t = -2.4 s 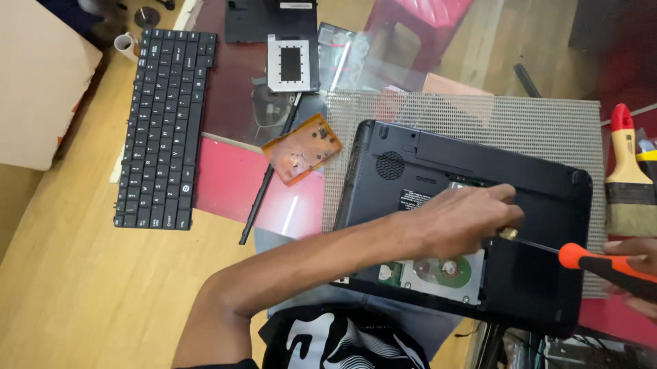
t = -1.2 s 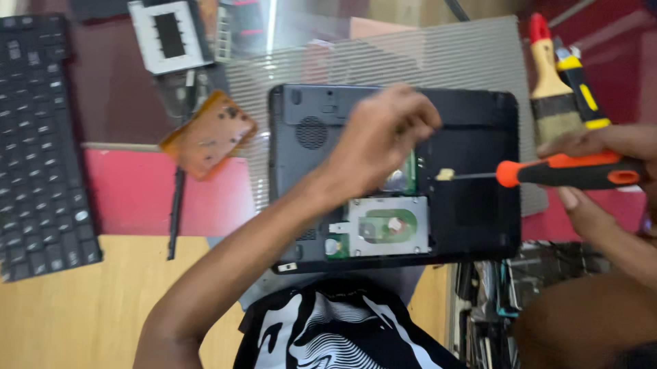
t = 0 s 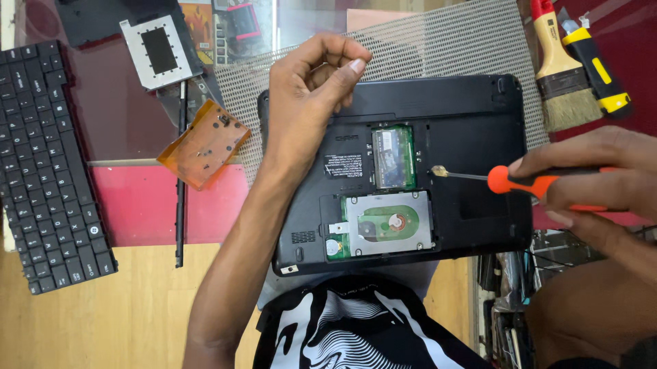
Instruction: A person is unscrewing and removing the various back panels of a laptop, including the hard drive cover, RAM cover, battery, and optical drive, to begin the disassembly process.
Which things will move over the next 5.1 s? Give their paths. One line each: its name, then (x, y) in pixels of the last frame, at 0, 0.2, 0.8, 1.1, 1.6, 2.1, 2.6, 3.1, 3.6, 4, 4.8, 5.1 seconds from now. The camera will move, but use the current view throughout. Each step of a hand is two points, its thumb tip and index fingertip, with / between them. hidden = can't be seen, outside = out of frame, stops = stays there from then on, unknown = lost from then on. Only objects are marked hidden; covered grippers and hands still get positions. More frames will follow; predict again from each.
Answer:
orange and black screwdriver: (534, 181) (531, 174) (539, 169) (547, 158) (537, 149) (552, 173) (555, 168) (522, 150) (548, 164) (550, 170) (532, 176) (569, 176)
black laptop cover panel: (133, 26) (133, 26) (133, 26) (133, 26) (133, 26) (110, 21) (87, 11) (29, 47) (286, 162) (310, 234) (313, 300) (334, 324)
left hand: (363, 68)/(367, 66) (363, 70)/(367, 67) (365, 76)/(370, 71) (361, 77)/(365, 70) (122, 22)/(107, 34) (194, 23)/(125, 1) (167, 20)/(128, 21) outside (238, 165)/(238, 120) (292, 198)/(333, 171) (305, 198)/(245, 225) (359, 221)/(367, 207)
right hand: (562, 222)/(540, 215) (549, 203)/(551, 194) (545, 187)/(537, 167) (545, 166)/(548, 139) (553, 152)/(548, 139) (559, 192)/(577, 155) (558, 178)/(578, 146) (543, 150)/(541, 133) (555, 168)/(573, 137) (551, 185)/(578, 146) (503, 196)/(509, 181) (563, 191)/(562, 164)

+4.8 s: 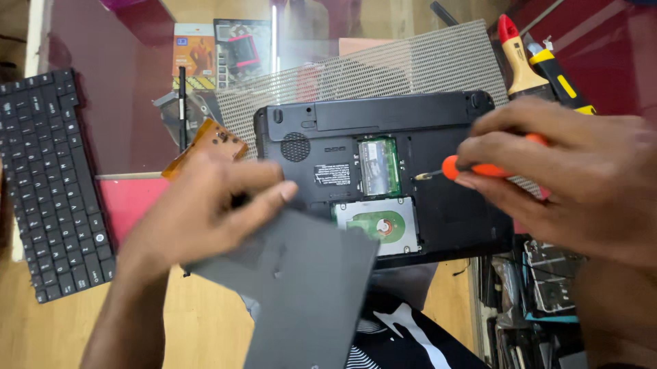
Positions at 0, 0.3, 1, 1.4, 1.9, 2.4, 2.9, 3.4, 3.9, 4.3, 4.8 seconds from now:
orange and black screwdriver: (483, 166) (513, 165) (551, 183) (536, 193) (533, 175) (524, 181) (496, 157) (478, 170) (476, 157) (478, 165) (481, 159)
black laptop cover panel: (298, 282) (319, 310) (357, 302) (357, 293) (347, 298) (336, 295) (326, 294) (322, 288) stops
left hand: (291, 193)/(238, 216) (342, 216)/(349, 204) (371, 213)/(386, 199) (365, 208)/(377, 189) (357, 208)/(365, 195) (349, 213)/(359, 199) (316, 211)/(330, 205) stops
right hand: (461, 185)/(464, 171) (509, 178)/(507, 155) (574, 202)/(589, 180) (564, 224)/(577, 198) (538, 167)/(567, 233) (525, 195)/(542, 177) (493, 171)/(509, 144) (501, 192)/(472, 184) (479, 180)/(468, 135) (469, 190)/(488, 144) (472, 173)/(501, 142)

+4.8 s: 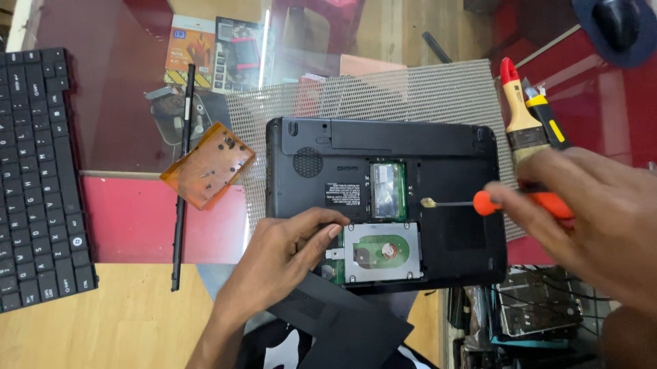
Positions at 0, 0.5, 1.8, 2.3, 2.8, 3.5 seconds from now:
orange and black screwdriver: (503, 203) (504, 203) (502, 206) (503, 207) (513, 195) (523, 183)
black laptop cover panel: (344, 323) (343, 322) (340, 324) (345, 322) (353, 316) (395, 281)
left hand: (337, 236)/(348, 233) (336, 235)/(348, 232) (337, 237)/(348, 232) (338, 236)/(348, 233) (335, 230)/(347, 232) (338, 194)/(351, 199)
right hand: (496, 216)/(525, 189) (506, 230)/(503, 184) (499, 226)/(511, 197) (489, 222)/(503, 198) unknown

